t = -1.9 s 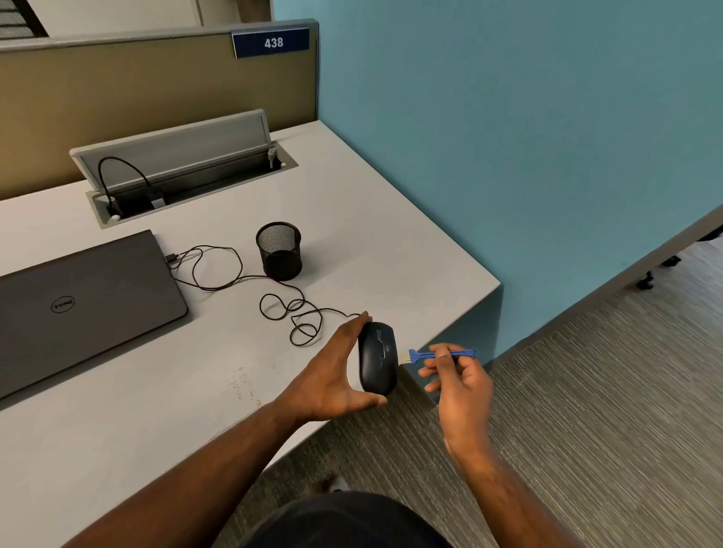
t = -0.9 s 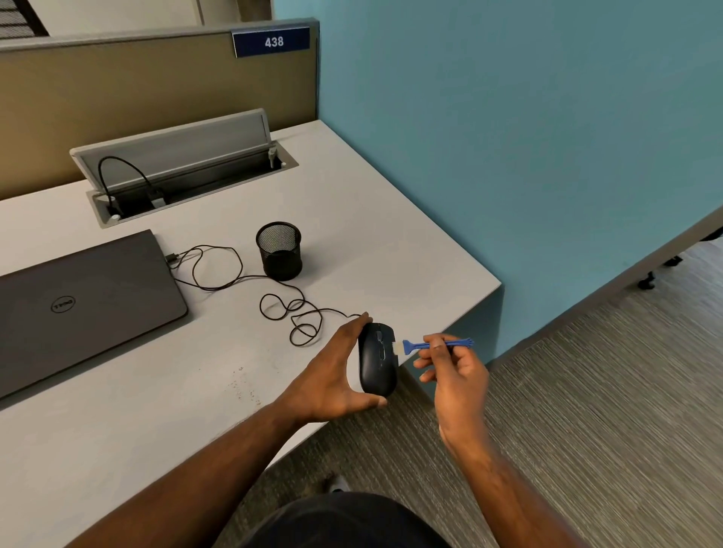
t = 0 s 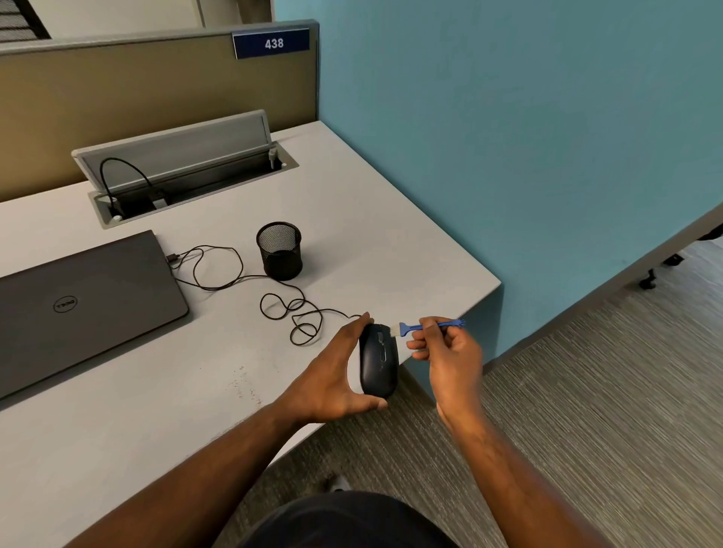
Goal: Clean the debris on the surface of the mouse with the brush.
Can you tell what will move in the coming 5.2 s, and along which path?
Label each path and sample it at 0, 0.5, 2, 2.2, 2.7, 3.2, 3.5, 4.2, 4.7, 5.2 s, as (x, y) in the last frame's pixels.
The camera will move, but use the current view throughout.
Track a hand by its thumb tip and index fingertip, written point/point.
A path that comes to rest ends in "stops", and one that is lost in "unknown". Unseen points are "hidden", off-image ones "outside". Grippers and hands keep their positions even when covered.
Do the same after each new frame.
black wired mouse: (378, 360) (378, 361) (377, 359) (378, 357) (375, 356) (375, 357) (371, 357) (364, 350) stops
small blue brush: (427, 327) (407, 317) (408, 325) (397, 310) (377, 307) (373, 310) (380, 309) (396, 307) (383, 324) (386, 323)
left hand: (389, 399)/(368, 312) (388, 399)/(367, 312) (387, 397)/(364, 312) (386, 396)/(362, 310) (386, 396)/(361, 305) (386, 396)/(365, 304) (380, 397)/(355, 306) (373, 391)/(347, 302) stops
right hand: (430, 320)/(419, 326) (409, 306)/(401, 318) (408, 314)/(401, 326) (394, 301)/(391, 313) (371, 301)/(373, 313) (366, 303)/(372, 317) (373, 297)/(380, 314) (397, 297)/(390, 308) (379, 311)/(379, 327) (383, 311)/(381, 324)

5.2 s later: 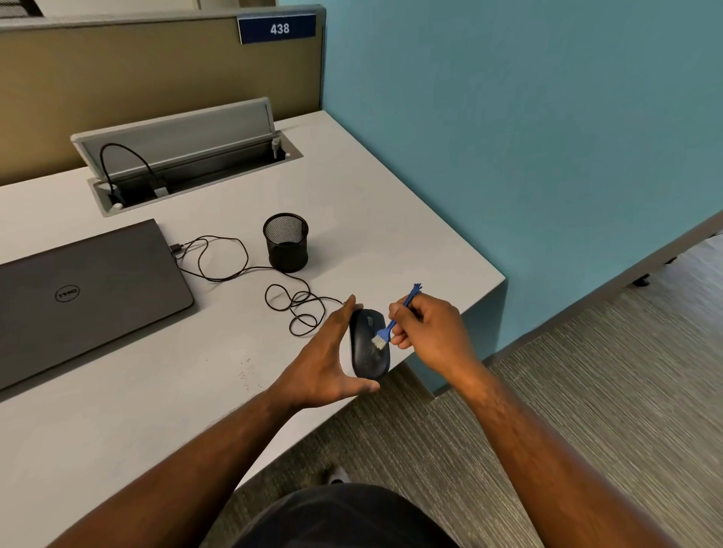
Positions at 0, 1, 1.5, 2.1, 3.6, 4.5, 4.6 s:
small blue brush: (398, 316) (391, 313) (388, 313) (386, 318) (393, 329) (392, 359) (406, 356)
right hand: (396, 305)/(392, 318) (385, 303)/(387, 318) (380, 307)/(382, 317) (382, 311)/(382, 322) (390, 328)/(384, 327) (388, 358)/(380, 362) (400, 356)/(393, 362)

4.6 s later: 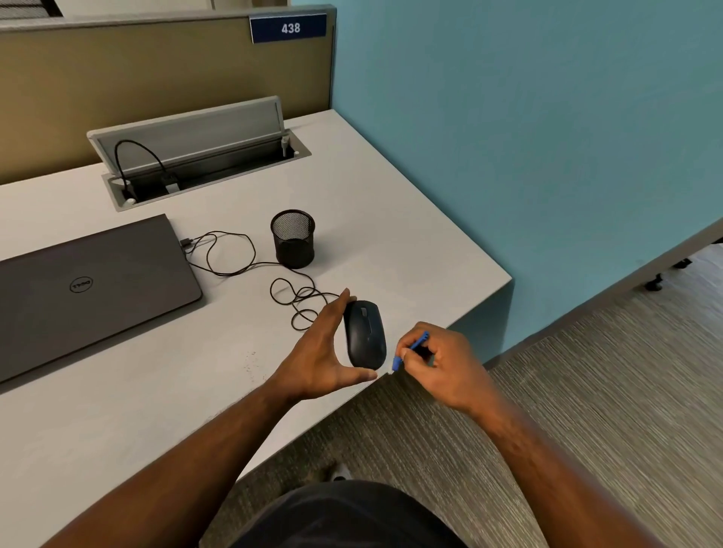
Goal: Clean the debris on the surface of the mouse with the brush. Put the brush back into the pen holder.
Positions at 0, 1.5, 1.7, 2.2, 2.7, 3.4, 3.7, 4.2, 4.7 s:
black wired mouse: (365, 334) (368, 334) (367, 334) (367, 332) (363, 332) (308, 349) (286, 356) (272, 364) (269, 366)
small blue brush: (409, 351) (405, 309) (404, 312) (409, 316) (411, 321) (371, 348) (363, 353) (353, 348) (340, 341)
left hand: (377, 373)/(348, 290) (381, 371)/(351, 290) (381, 371)/(351, 290) (380, 369)/(350, 287) (377, 369)/(347, 289) (329, 379)/(292, 311) (305, 387)/(266, 325) (290, 394)/(251, 336) (288, 396)/(247, 339)
right hand: (402, 352)/(395, 357) (401, 307)/(394, 309) (400, 309)/(394, 312) (402, 315)/(396, 317) (407, 318)/(398, 321) (369, 347)/(359, 352) (362, 351)/(351, 358) (350, 348)/(340, 352) (342, 339)/(331, 338)

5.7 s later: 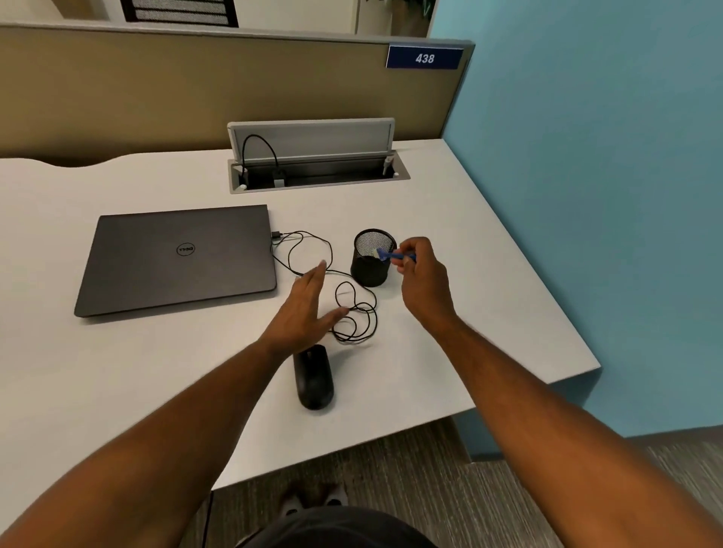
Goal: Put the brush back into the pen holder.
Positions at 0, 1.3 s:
left hand: (345, 308)/(322, 262) (376, 256)/(359, 215)
right hand: (406, 261)/(403, 252) (373, 256)/(373, 249)

